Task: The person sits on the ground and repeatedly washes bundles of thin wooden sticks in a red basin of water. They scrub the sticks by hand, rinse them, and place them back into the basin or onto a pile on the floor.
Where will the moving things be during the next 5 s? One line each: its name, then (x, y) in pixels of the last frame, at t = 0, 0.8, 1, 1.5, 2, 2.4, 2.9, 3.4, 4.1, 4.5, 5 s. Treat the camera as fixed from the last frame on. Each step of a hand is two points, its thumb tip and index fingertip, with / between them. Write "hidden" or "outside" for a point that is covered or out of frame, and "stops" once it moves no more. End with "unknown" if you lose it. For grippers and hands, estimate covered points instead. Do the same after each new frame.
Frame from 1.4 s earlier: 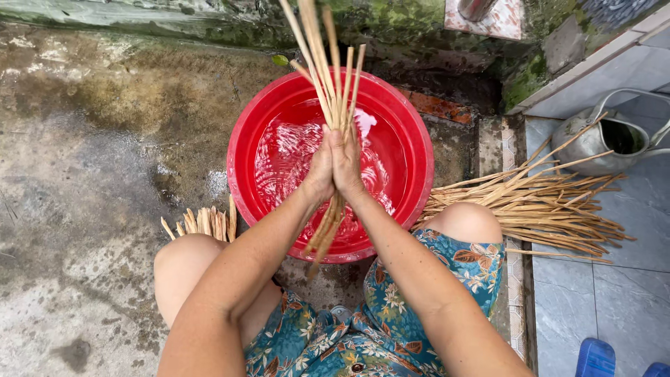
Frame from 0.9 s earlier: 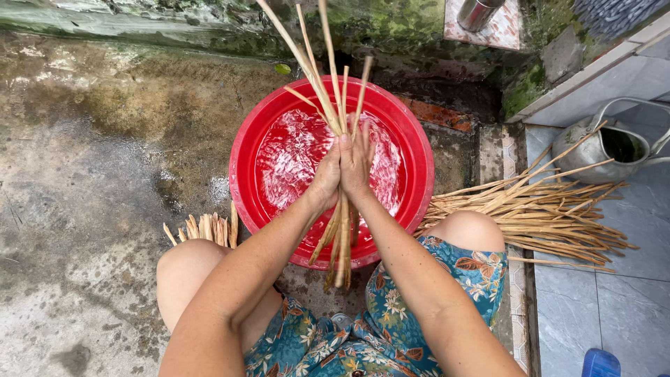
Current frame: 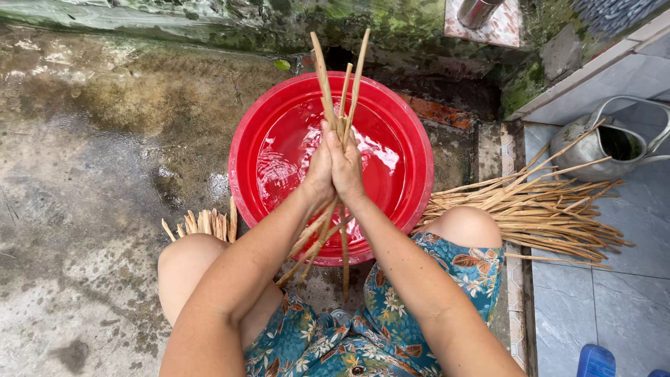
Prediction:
bundle of thin wooden sticks: (337, 162) (359, 192) (363, 195) (296, 124) (389, 121) (365, 128) (333, 144) (317, 156) (329, 154) (311, 150) (336, 138)
left hand: (329, 122)/(356, 133) (377, 162)/(378, 180) (383, 170)/(380, 186) (278, 72)/(299, 83) (360, 155)/(367, 157) (357, 166)/(358, 186) (342, 196)/(341, 198) (332, 204)/(324, 209) (341, 223)/(329, 221) (321, 206)/(319, 203) (348, 229)/(337, 229)
right hand: (334, 130)/(338, 112) (399, 99)/(389, 85) (429, 89)/(411, 95) (295, 179)/(306, 139) (387, 120)/(367, 136) (356, 130)/(343, 138) (354, 175)/(353, 178) (331, 210)/(332, 216) (337, 234)/(335, 235) (379, 193)/(379, 193) (346, 186)/(341, 188)

